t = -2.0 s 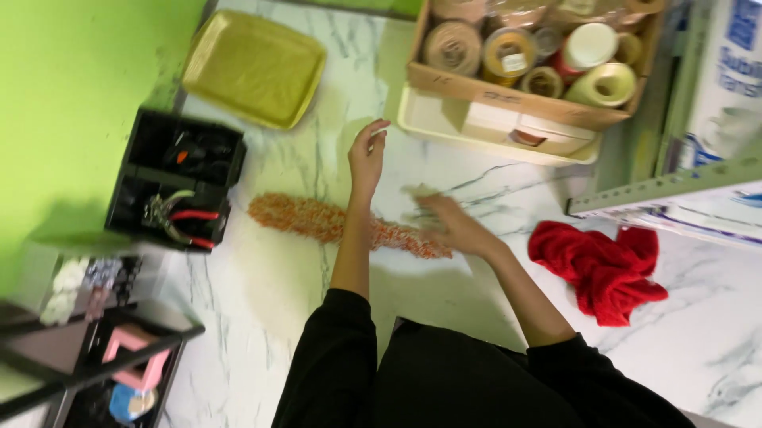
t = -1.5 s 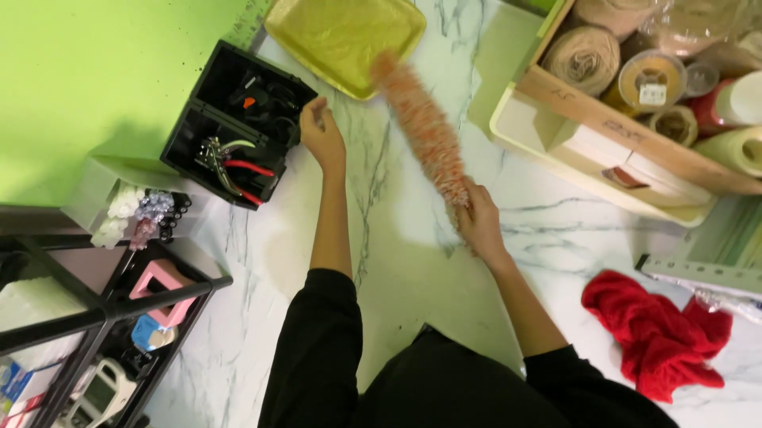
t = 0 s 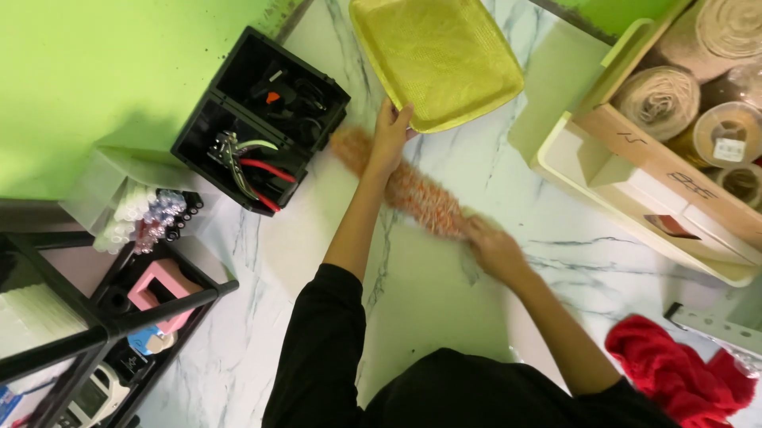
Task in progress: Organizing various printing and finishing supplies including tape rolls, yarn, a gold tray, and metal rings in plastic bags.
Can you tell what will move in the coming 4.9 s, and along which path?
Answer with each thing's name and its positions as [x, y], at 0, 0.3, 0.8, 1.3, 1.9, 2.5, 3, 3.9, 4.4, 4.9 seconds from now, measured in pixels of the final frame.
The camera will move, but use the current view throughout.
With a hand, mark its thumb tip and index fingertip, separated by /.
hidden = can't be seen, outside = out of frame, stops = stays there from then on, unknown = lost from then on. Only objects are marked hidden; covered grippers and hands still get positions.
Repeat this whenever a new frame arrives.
orange fluffy duster: [411, 193] [405, 202] [408, 150] [352, 86] [356, 122] [365, 260] [378, 332] outside outside outside
gold tray: [436, 57] [440, 63] [416, 64] stops
black bin with pliers and glue gun: [261, 120] [261, 120] [261, 120] [240, 124] [264, 117] [274, 129] [328, 201] stops
left hand: [410, 104]/[410, 95] [408, 119]/[405, 116] [266, 194]/[241, 196] [242, 184]/[247, 185] [246, 180]/[236, 179] [255, 165]/[239, 168] [295, 244]/[280, 227] outside outside outside
right hand: [472, 241]/[458, 214] [462, 267]/[449, 239] [439, 213]/[440, 186] [384, 137]/[380, 102] [399, 167]/[391, 139] [449, 285]/[423, 272] [459, 340]/[430, 330] outside outside outside

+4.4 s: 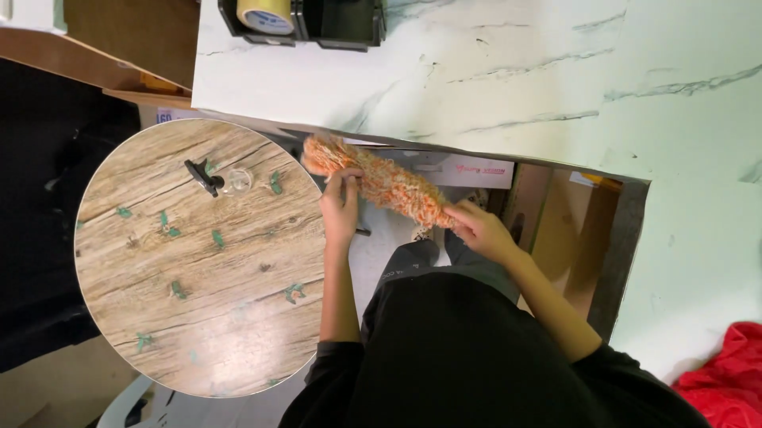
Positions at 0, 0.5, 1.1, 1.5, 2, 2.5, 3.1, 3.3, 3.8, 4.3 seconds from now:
orange fluffy duster: [383, 182] [320, 172] [271, 198] [217, 195] [231, 207] [231, 207] hidden hidden hidden hidden
red cloth: [726, 383] [726, 383] [726, 383] [726, 383] [726, 383] [726, 383] [726, 383] [726, 383] outside [697, 416]
left hand: [351, 177]/[358, 173] [303, 182]/[289, 174] [268, 202]/[255, 205] [266, 216]/[261, 211] [280, 200]/[282, 188] [431, 167]/[440, 159] [656, 325]/[666, 327] [688, 392]/[694, 397] outside outside
right hand: [457, 229]/[446, 206] [377, 199]/[363, 179] [303, 209]/[291, 197] [265, 198]/[241, 186] [291, 186]/[268, 162] [429, 180]/[438, 142] [646, 369]/[699, 366] outside outside outside

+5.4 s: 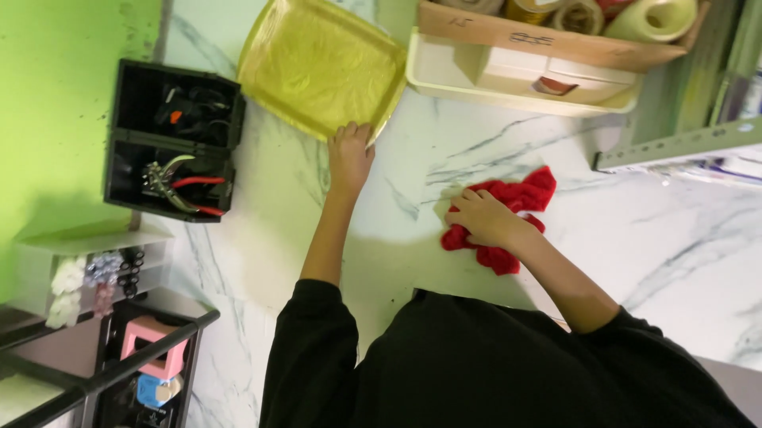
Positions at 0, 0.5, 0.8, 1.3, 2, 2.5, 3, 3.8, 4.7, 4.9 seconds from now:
gold tray: [323, 69] [329, 69] [334, 83] [425, 158] [457, 194] [440, 175] stops
black bin with pliers and glue gun: [174, 140] [174, 140] [174, 140] [174, 140] [174, 140] [174, 140] [200, 169] [263, 257] [302, 244] [302, 244]
red cloth: [502, 220] [571, 196] [583, 207] [591, 231] stops
cardboard box of twine and ribbon rolls: [560, 26] [560, 26] [560, 26] [560, 26] [560, 26] [560, 26] [560, 26] [560, 26] [560, 26] outside
left hand: [371, 147]/[369, 127] [387, 146]/[387, 130] [376, 169]/[380, 159] [468, 254]/[479, 236] [390, 219]/[390, 207] [213, 222]/[196, 224] [221, 230]/[211, 235] [287, 328]/[272, 336] [494, 20]/[486, 17] outside
right hand: [469, 239]/[453, 225] [524, 207]/[522, 199] [510, 207]/[505, 199] [519, 192]/[533, 191] [482, 212]/[493, 176] [267, 199]/[252, 180] [242, 181]/[231, 161] [316, 275]/[303, 255] [654, 10]/[614, 17] outside

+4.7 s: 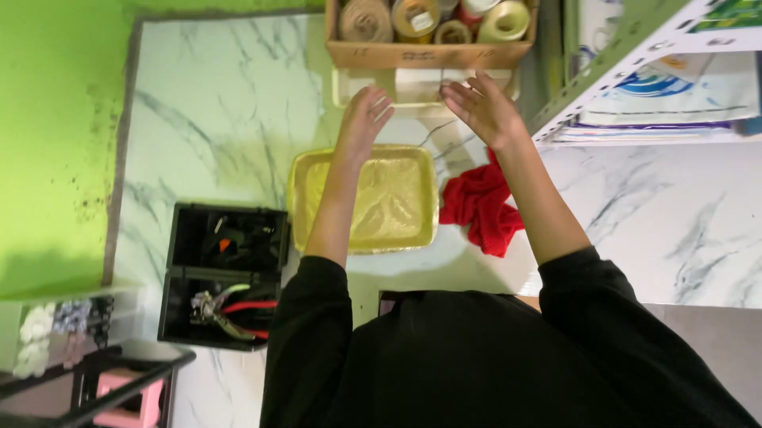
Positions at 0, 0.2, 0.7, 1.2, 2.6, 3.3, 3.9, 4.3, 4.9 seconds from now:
black bin with pliers and glue gun: [224, 275] [224, 275] [224, 275] [224, 275] [224, 275] [224, 275] [227, 327] [241, 323] [273, 195]
cardboard box of twine and ribbon rolls: [429, 24] [412, 6] [404, 2] [306, 94] [180, 204] [185, 232] [104, 172] stops
left hand: [366, 89]/[372, 86] [359, 49]/[360, 54] [362, 53]/[361, 60] [262, 149]/[270, 147] [195, 290]/[178, 285] [196, 291]/[187, 274] [230, 382]/[186, 391] [242, 396]/[252, 395] [226, 254]/[225, 255]
right hand: [482, 71]/[466, 77] [472, 31]/[451, 49] [466, 43]/[446, 61] [375, 116]/[364, 125] [230, 182]/[229, 196] [220, 202]/[220, 208] [272, 266]/[272, 253] [280, 267]/[286, 257] [342, 169]/[340, 155]

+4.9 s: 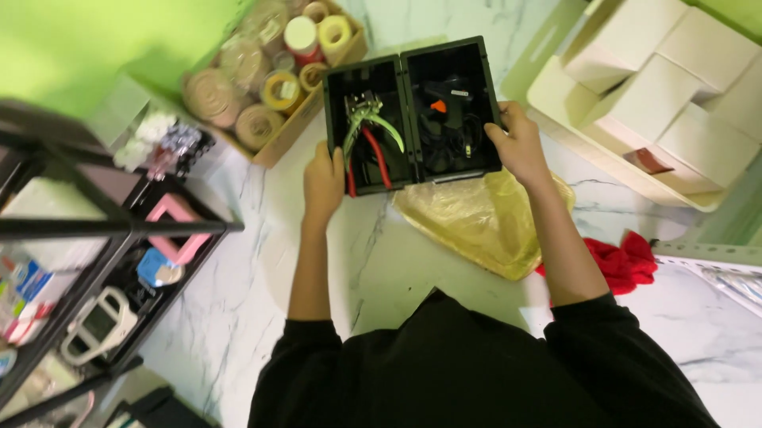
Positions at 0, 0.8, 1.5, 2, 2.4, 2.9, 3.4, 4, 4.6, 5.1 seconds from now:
gold tray: [482, 216] [482, 216] [482, 216] [482, 216] [482, 216] [482, 216] [482, 216] [482, 216] [482, 216] [447, 172]
black bin with pliers and glue gun: [412, 115] outside outside outside outside outside outside stops
left hand: [338, 148]/[333, 148] outside outside outside outside outside outside [484, 26]/[483, 17] [499, 75]/[502, 61] [372, 160]/[362, 161]
right hand: [489, 124]/[492, 109] outside outside [465, 11]/outside outside outside outside [480, 60]/[487, 26] [579, 141]/[580, 126] [519, 180]/[548, 147]

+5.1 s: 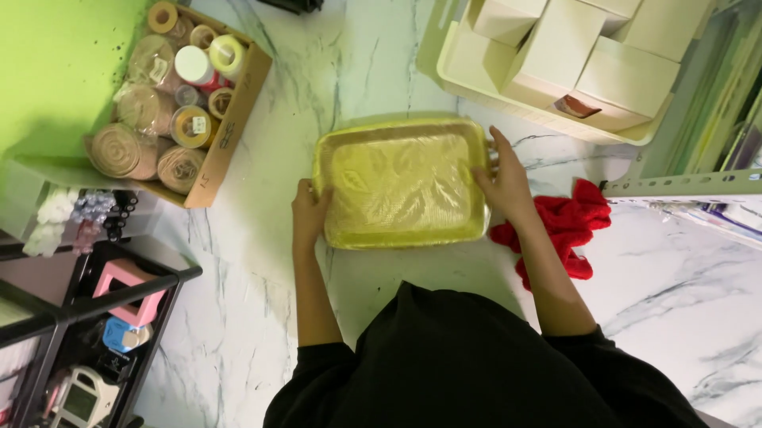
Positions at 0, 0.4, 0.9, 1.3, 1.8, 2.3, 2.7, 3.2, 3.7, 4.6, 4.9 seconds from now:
gold tray: [402, 183] [343, 147] [363, 99] [382, 66] [362, 136] [339, 273] [315, 344] [292, 378] [273, 409] outside outside
left hand: [329, 188]/[321, 191] [285, 214]/[289, 213] [325, 163]/[317, 164] [353, 127]/[346, 130] [319, 199]/[315, 193] [292, 348]/[291, 339] [288, 423]/[285, 414] outside outside outside outside
right hand: [474, 170]/[493, 129] [439, 164]/[431, 140] [449, 199]/[443, 179] [467, 207]/[460, 188] [460, 211]/[451, 194] [405, 227]/[398, 215] [366, 298]/[357, 285] [352, 329]/[341, 307] [325, 358]/[304, 349] outside outside

